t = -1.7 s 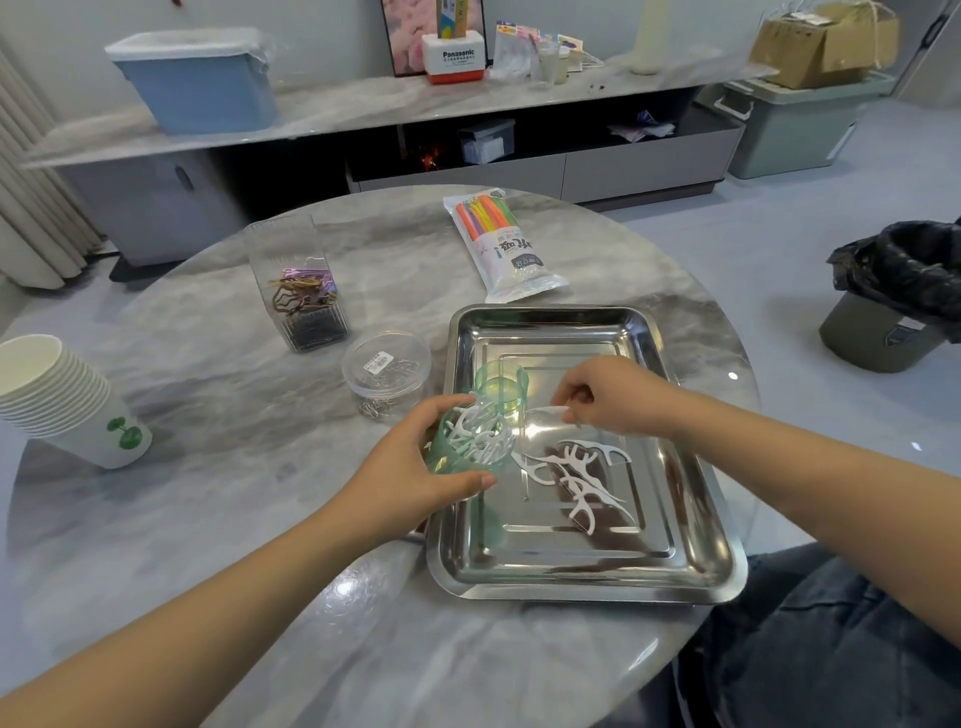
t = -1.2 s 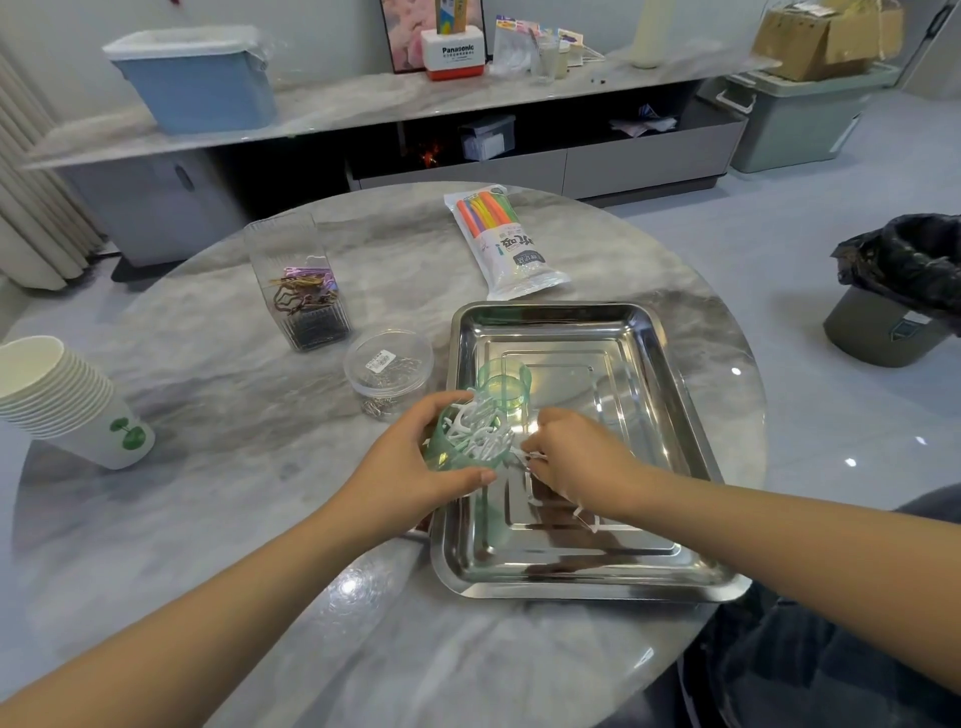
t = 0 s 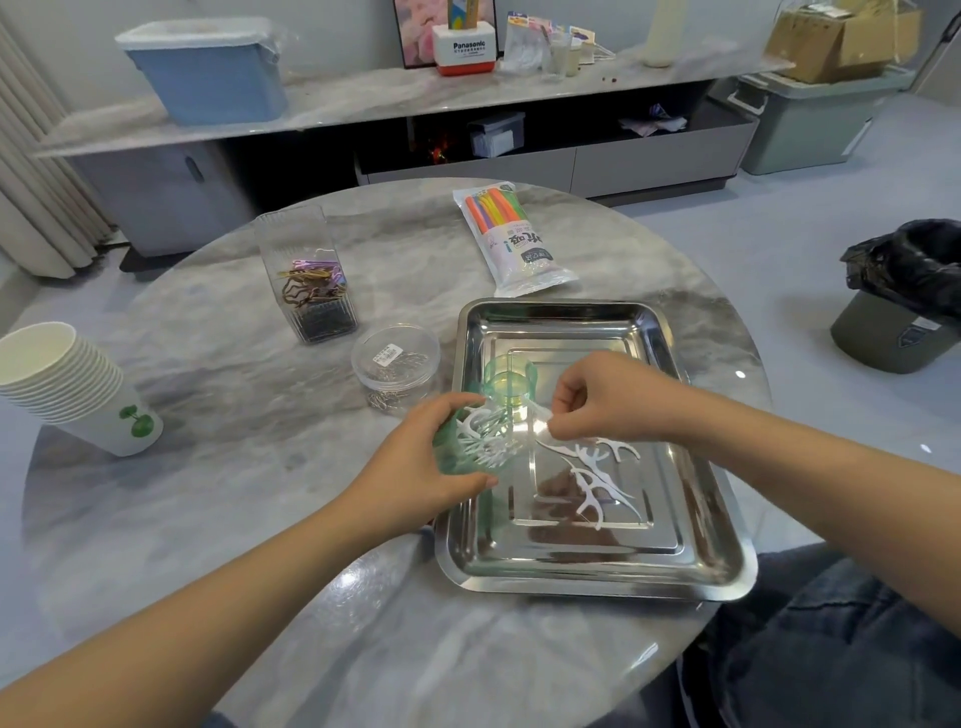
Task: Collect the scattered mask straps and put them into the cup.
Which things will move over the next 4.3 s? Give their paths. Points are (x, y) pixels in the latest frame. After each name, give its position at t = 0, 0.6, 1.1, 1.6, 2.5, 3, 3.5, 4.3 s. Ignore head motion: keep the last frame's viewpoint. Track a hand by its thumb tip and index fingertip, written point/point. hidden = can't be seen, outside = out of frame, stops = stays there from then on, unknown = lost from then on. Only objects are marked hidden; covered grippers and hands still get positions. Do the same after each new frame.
green translucent cup: (475, 438) (483, 457) (480, 455) (461, 439) (455, 420) (459, 422) (463, 424) (474, 425)
white floss pick: (539, 413) (516, 451) (503, 423) hidden hidden hidden hidden hidden
left hand: (499, 480)/(490, 399) (504, 500)/(509, 411) (506, 493)/(500, 407) (514, 469)/(491, 398) (498, 453)/(471, 378) (498, 454)/(474, 378) (506, 456)/(481, 376) (513, 464)/(488, 372)
right hand: (549, 423)/(560, 427) (526, 464)/(536, 442) (483, 428)/(466, 406) (462, 419)/(425, 356) (473, 412)/(453, 338) (484, 419)/(454, 348) (490, 433)/(454, 363) (487, 399)/(469, 362)

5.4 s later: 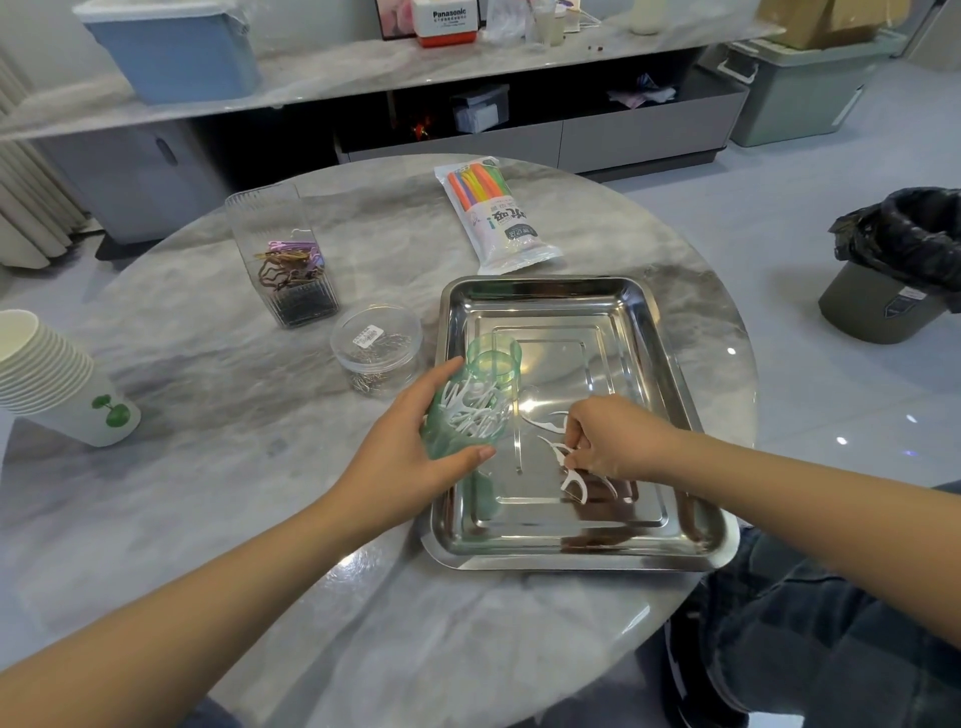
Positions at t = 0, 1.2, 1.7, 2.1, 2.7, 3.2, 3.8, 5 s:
bunch of white floss picks: (575, 474) (579, 479) (576, 470) (573, 467) (582, 427) (581, 441) (582, 443) (518, 380)
right hand: (561, 460)/(572, 457) (587, 494)/(566, 490) (576, 491)/(602, 481) (579, 491)/(587, 475) (591, 418)/(585, 412) (596, 430)/(580, 438) (601, 445)/(590, 438) (532, 383)/(536, 411)

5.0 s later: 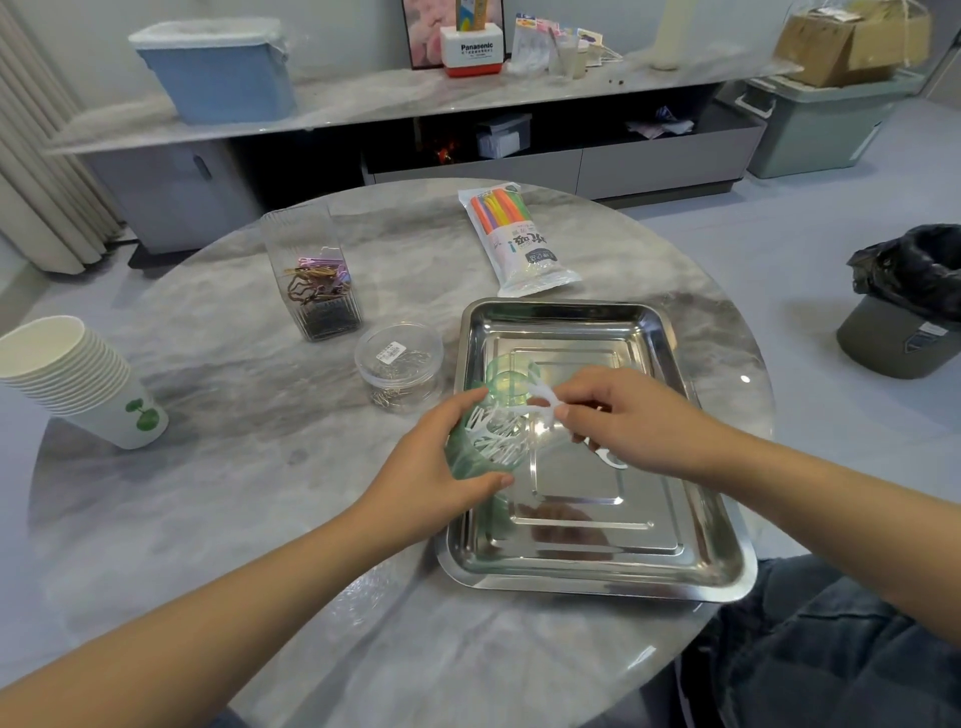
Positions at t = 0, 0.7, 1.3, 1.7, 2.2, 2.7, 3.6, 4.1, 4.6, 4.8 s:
bunch of white floss picks: (541, 402) (515, 428) (509, 428) (510, 421) hidden hidden hidden hidden hidden hidden
small bunch of white floss picks: (610, 456) hidden hidden hidden hidden (604, 441) (595, 463) (558, 373) (535, 407) (519, 404)
left hand: (512, 477)/(490, 386) (513, 482)/(497, 390) (515, 491)/(506, 402) (515, 489)/(507, 404) (521, 482)/(499, 396) (532, 480)/(515, 393) (526, 487)/(511, 405) (518, 481)/(507, 403) (526, 493)/(520, 410) (531, 493)/(522, 404)
right hand: (552, 405)/(554, 433) (543, 421)/(503, 389) (578, 465)/(528, 434) (527, 423)/(502, 393) (529, 415)/(506, 354) (599, 460)/(614, 431) (593, 480)/(613, 482) (559, 387)/(546, 371) (527, 410)/(518, 406) (512, 401)/(508, 400)

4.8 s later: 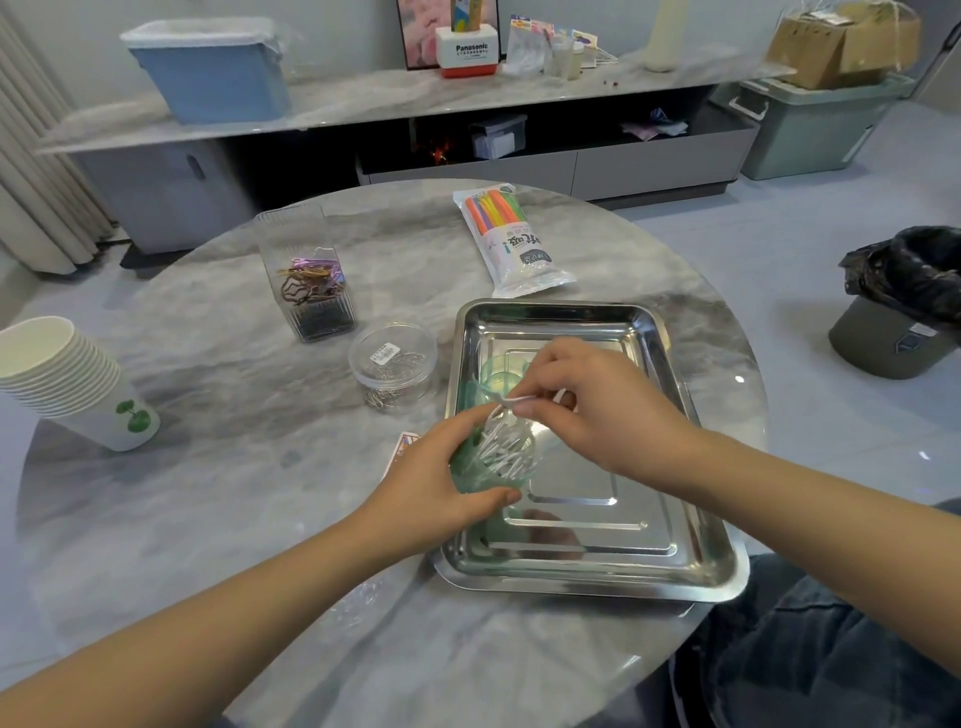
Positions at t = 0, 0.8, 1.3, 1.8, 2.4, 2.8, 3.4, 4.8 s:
green translucent cup: (491, 455) (484, 449) (480, 454) (455, 419) (420, 403) (432, 411) (432, 414) (418, 415)
green translucent lid: (503, 377) (503, 377) (503, 377) (502, 379) (499, 368) (496, 381) (457, 395) (441, 390)
left hand: (524, 495)/(516, 405) (506, 491)/(497, 400) (512, 490)/(508, 402) (489, 443)/(468, 366) (457, 426)/(415, 345) (467, 436)/(441, 354) (473, 439)/(444, 366) (428, 366)/(464, 373)
right hand: (505, 402)/(501, 401) (558, 388)/(544, 391) (520, 422)/(475, 413) (529, 363)/(502, 345) (488, 399)/(489, 333) (490, 418)/(456, 332) (456, 436)/(425, 351) (433, 442)/(412, 338)

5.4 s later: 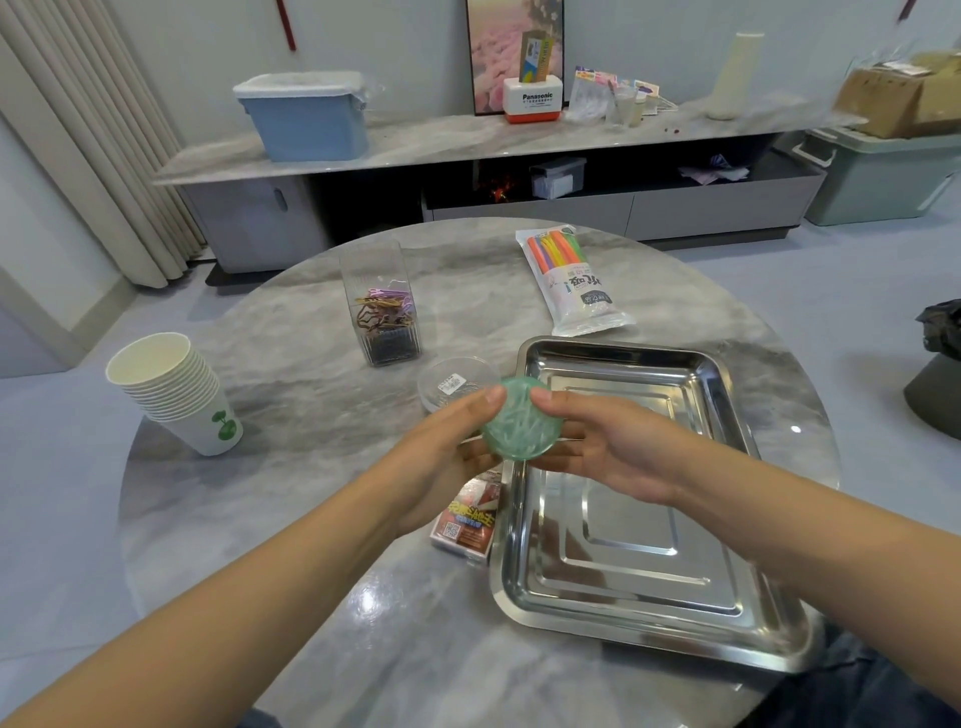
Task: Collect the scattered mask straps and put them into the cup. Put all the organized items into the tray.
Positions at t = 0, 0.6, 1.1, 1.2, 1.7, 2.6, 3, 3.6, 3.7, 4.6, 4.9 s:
green translucent cup: (520, 426) (521, 425) (574, 391) (592, 385) (673, 382) (679, 378) stops
green translucent lid: (522, 413) (523, 391) (583, 354) (600, 347) (684, 345) (690, 353) stops
round clear plastic container: (458, 387) (458, 387) (458, 387) (458, 387) (458, 387) (486, 334) (602, 371) (596, 380) stops
red playing card box: (468, 516) (468, 516) (468, 516) (468, 516) (468, 516) (468, 516) (468, 516) (468, 516) (478, 512) (441, 524) (438, 510)
left hand: (517, 399)/(538, 397) (510, 385)/(536, 394) (574, 341)/(591, 358) (593, 332)/(603, 351) (668, 347)/(676, 364) (527, 352)/(488, 296) (634, 392)/(604, 329) (491, 444)/(488, 416) (487, 473)/(480, 439) (459, 509)/(430, 473) (459, 503)/(430, 453)
right hand: (532, 403)/(505, 412) (538, 402)/(517, 423) (589, 349)/(568, 373) (604, 350)/(587, 363) (706, 344)/(687, 358) (601, 347)/(601, 351) (649, 351)/(627, 371) (611, 408)/(603, 420) (592, 430)/(584, 440) (504, 502)/(493, 497) (511, 495)/(496, 491)

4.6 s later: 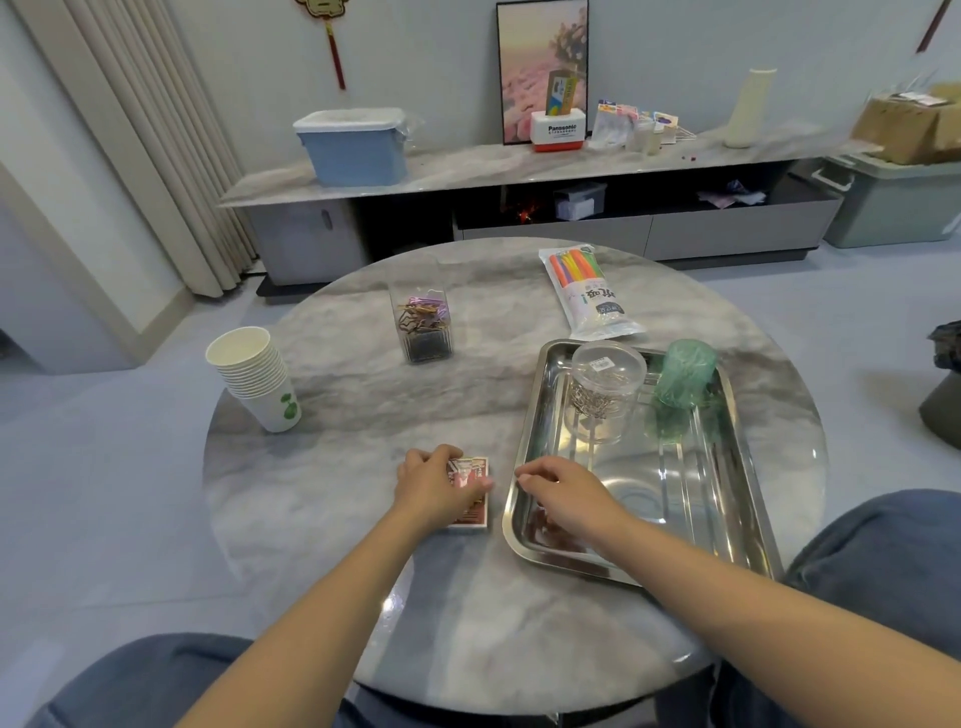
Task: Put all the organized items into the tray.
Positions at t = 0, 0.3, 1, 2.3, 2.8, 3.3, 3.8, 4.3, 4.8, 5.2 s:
round clear plastic container: (605, 380) (605, 380) (605, 380) (605, 380) (605, 380) (605, 380) (605, 380) (605, 380) (525, 364) (564, 360)
red playing card box: (468, 491) (466, 479) (667, 447) (601, 399) stops
pack of colorful straws: (589, 293) (589, 293) (589, 293) (589, 293) (589, 293) (584, 276) (586, 216) (486, 330) (465, 367) (506, 398)
stainless steel tray: (641, 458) (641, 458) (641, 458) (564, 444) (568, 433) stops
left hand: (484, 480)/(459, 451) (484, 474)/(459, 434) (660, 442)/(642, 413) (582, 414)/(579, 397) (588, 324)/(593, 343) (576, 294)/(572, 306) (578, 241)/(573, 239) (489, 351)/(476, 352) (465, 392)/(440, 379) (512, 421)/(478, 370)
right hand: (522, 470)/(513, 468) (528, 465)/(515, 462) (683, 421)/(679, 429) (629, 407)/(633, 390) (626, 332)/(629, 325) (595, 305)/(606, 294) (594, 254)/(612, 236) (535, 343)/(533, 314) (512, 380)/(504, 337) (558, 374)/(550, 323)

